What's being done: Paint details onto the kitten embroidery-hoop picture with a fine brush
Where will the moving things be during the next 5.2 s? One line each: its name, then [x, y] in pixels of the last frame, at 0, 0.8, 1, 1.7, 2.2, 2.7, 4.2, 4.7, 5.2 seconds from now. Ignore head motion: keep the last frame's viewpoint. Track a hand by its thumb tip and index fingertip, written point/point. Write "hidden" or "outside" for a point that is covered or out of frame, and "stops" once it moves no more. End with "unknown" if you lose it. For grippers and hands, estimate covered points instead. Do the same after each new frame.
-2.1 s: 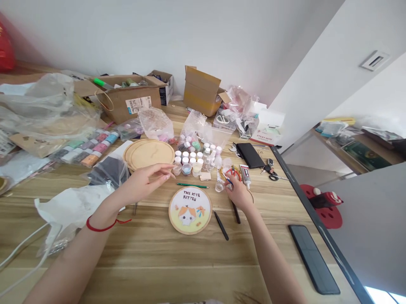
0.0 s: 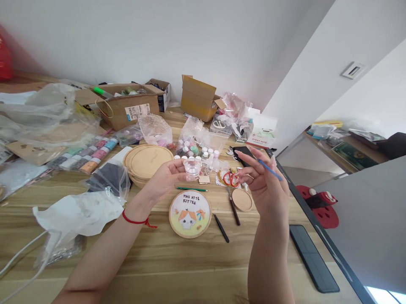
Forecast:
blue fine paintbrush: [264, 165] [264, 180] [256, 182] [235, 190] [212, 193] [211, 191] [204, 193] [205, 192] [204, 195]
small clear plastic paint pot: [192, 170] [203, 186] [202, 192] [194, 201] [193, 204] stops
left hand: [195, 178]/[193, 170] [207, 194]/[201, 180] [205, 199]/[200, 185] [196, 204]/[193, 195] [194, 206]/[190, 197] [195, 207]/[190, 200] stops
right hand: [267, 161]/[250, 150] [257, 173]/[248, 176] [237, 180]/[235, 183] [224, 190]/[219, 196] [209, 190]/[207, 196] [207, 189]/[204, 195] [200, 191]/[198, 198] [201, 191]/[198, 200] [200, 191]/[200, 201]

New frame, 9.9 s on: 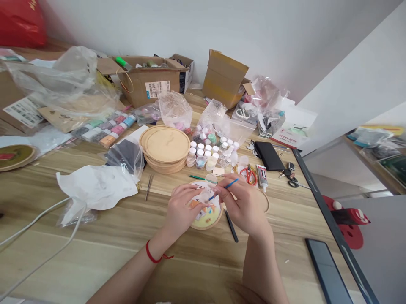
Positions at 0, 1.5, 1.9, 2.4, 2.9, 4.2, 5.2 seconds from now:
blue fine paintbrush: [221, 190] [220, 185] [220, 188] [220, 186] stops
left hand: [206, 200]/[204, 192] [205, 200]/[203, 191] [206, 200]/[203, 191] [204, 196]/[200, 188] [200, 193]/[197, 184] [203, 196]/[201, 187] [204, 197]/[202, 188]
right hand: [219, 184]/[217, 197] [219, 182]/[216, 192] [217, 182]/[214, 192] [217, 181]/[214, 191] [218, 179]/[214, 189] [218, 178]/[214, 190] [218, 181]/[216, 193]

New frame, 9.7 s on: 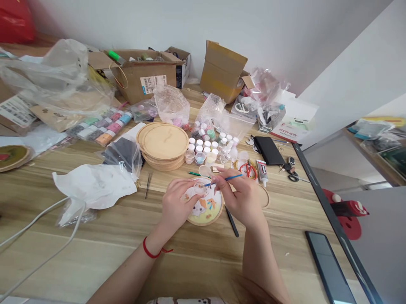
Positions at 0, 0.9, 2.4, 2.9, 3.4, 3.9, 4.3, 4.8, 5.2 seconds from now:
blue fine paintbrush: [221, 181] [222, 185] [225, 180] [227, 182] [228, 191] [227, 184] [231, 184] [224, 189] [225, 185]
right hand: [216, 180]/[212, 189] [219, 180]/[214, 192] [223, 178]/[218, 189] [224, 179]/[221, 189] [222, 184]/[221, 200] [221, 182]/[216, 188] [226, 182]/[220, 188] [223, 187]/[214, 193] [227, 187]/[217, 183]

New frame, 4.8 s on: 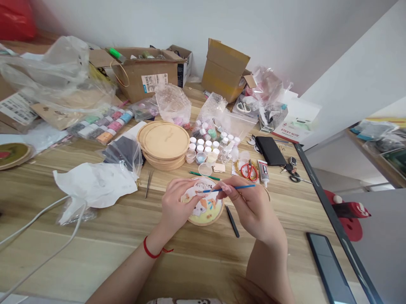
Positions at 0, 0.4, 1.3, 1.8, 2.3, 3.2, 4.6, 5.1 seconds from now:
right hand: [225, 187]/[215, 193] [228, 187]/[218, 183] [227, 186]/[222, 162] [229, 182]/[223, 163] [226, 183]/[221, 168] [228, 180]/[224, 171] [226, 179]/[221, 164] [221, 181]/[215, 167]

